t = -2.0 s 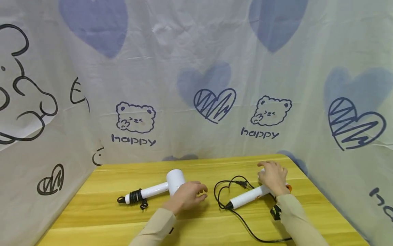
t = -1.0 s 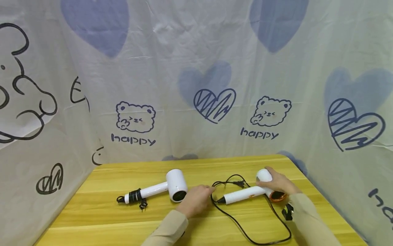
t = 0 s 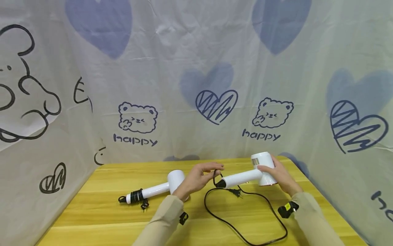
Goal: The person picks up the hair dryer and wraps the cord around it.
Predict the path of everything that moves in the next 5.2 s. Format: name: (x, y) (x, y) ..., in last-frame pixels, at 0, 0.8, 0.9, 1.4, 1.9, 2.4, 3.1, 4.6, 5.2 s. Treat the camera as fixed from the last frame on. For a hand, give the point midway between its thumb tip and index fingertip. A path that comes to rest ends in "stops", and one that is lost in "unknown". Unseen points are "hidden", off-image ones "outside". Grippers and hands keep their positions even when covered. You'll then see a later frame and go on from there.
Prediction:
white hair dryer with orange ring and black cord: (252, 175) (249, 161) (247, 160) (247, 168) (246, 163) (248, 158) (248, 161) (251, 154) (248, 158)
left hand: (220, 169) (215, 168) (214, 168) (212, 169) (211, 167) (213, 169) (211, 166) (215, 171) (212, 168)
right hand: (256, 158) (258, 147) (255, 145) (251, 149) (253, 152) (258, 146) (251, 143) (262, 141) (254, 140)

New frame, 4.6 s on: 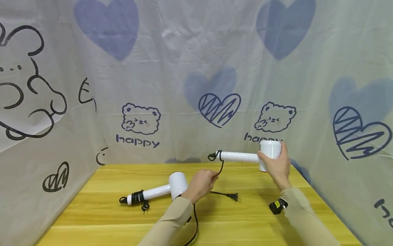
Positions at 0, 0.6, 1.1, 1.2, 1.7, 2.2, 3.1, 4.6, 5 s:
white hair dryer with orange ring and black cord: (253, 158) (250, 162) (252, 168) (255, 168) (258, 163) (258, 158) (258, 158) (247, 172) (249, 170)
left hand: (216, 174) (214, 171) (217, 171) (218, 171) (219, 164) (219, 170) (213, 175) (208, 166) (212, 170)
right hand: (265, 145) (256, 143) (257, 147) (259, 148) (262, 155) (258, 155) (271, 145) (249, 151) (254, 149)

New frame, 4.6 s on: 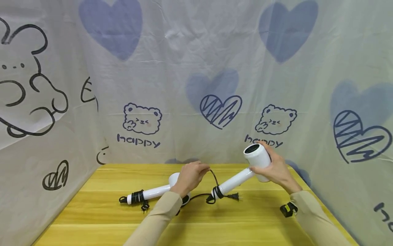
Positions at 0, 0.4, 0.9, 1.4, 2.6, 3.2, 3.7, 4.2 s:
white hair dryer with orange ring and black cord: (247, 174) (249, 171) (259, 156) (262, 158) (250, 175) (252, 168) (265, 155) (267, 158)
left hand: (209, 167) (213, 171) (212, 165) (214, 172) (208, 163) (209, 168) (208, 168) (212, 172)
right hand: (250, 153) (255, 151) (263, 152) (274, 149) (253, 153) (256, 149) (270, 151) (279, 151)

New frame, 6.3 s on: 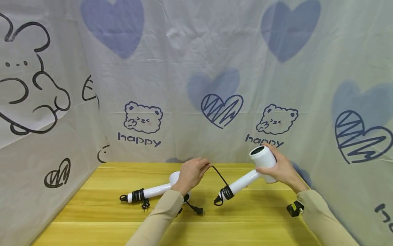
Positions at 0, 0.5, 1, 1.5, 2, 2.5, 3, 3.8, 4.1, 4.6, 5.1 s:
white hair dryer with orange ring and black cord: (252, 175) (257, 171) (272, 162) (266, 155) (261, 158) (268, 160) (266, 163) (254, 173) (250, 177) (250, 184) (252, 182)
left hand: (209, 164) (211, 167) (203, 165) (203, 176) (203, 186) (206, 190) (213, 188) (203, 160) (203, 157) (207, 160) (208, 173)
right hand: (256, 154) (260, 152) (276, 152) (269, 150) (263, 156) (279, 155) (277, 152) (259, 155) (254, 157) stops

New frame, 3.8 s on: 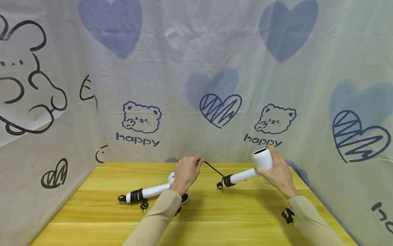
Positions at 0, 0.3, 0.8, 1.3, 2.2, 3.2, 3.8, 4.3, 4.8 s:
white hair dryer with orange ring and black cord: (252, 173) (249, 176) (249, 183) (251, 182) (252, 163) (256, 165) (250, 168) (245, 172) (246, 179)
left hand: (202, 160) (202, 157) (205, 159) (207, 173) (210, 177) (211, 183) (211, 177) (211, 166) (209, 167)
right hand: (257, 155) (252, 157) (251, 162) (253, 159) (255, 160) (268, 157) (260, 153) (250, 154) (249, 157)

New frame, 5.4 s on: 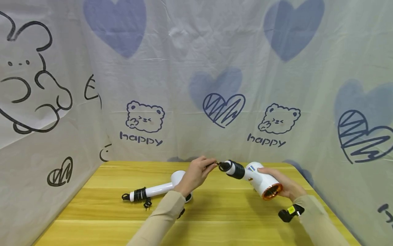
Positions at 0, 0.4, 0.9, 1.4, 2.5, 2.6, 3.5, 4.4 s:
white hair dryer with orange ring and black cord: (252, 176) (245, 172) (244, 170) (243, 170) (249, 190) (250, 191) (254, 195) (253, 194)
left hand: (215, 163) (217, 167) (215, 171) (216, 167) (226, 183) (227, 184) (233, 191) (231, 201)
right hand: (252, 169) (245, 168) (250, 164) (255, 158) (254, 176) (255, 176) (256, 181) (254, 180)

